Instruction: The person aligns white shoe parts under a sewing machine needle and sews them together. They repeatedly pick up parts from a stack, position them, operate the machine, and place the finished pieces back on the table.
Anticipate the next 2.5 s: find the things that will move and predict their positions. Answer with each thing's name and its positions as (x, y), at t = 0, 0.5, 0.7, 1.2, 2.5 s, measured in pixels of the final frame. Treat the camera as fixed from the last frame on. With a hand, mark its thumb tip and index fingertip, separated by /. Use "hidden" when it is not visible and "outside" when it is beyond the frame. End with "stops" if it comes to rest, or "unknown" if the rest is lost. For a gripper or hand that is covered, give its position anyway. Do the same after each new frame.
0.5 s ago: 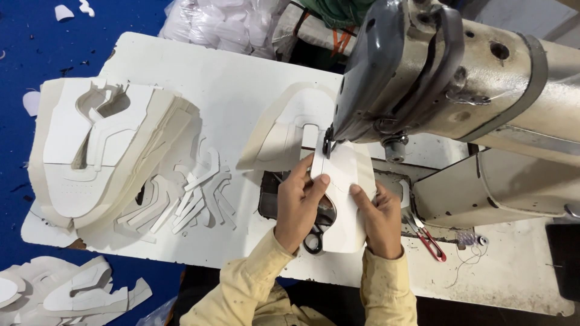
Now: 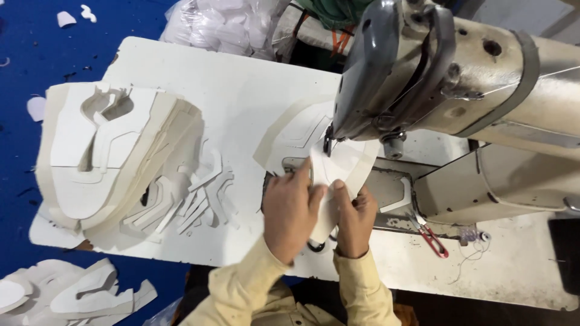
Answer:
white shoe upper with beige lining: (324, 161) (324, 157) (326, 154) (346, 157) (336, 153)
left hand: (325, 187)/(314, 159) (317, 184)/(312, 160) (314, 174)/(312, 155) (313, 126)/(320, 125) (95, 160)/(37, 151)
right hand: (340, 184)/(336, 179) (334, 177)/(375, 142) (333, 173)/(356, 143) (342, 172)/(366, 152) (282, 269)/(273, 259)

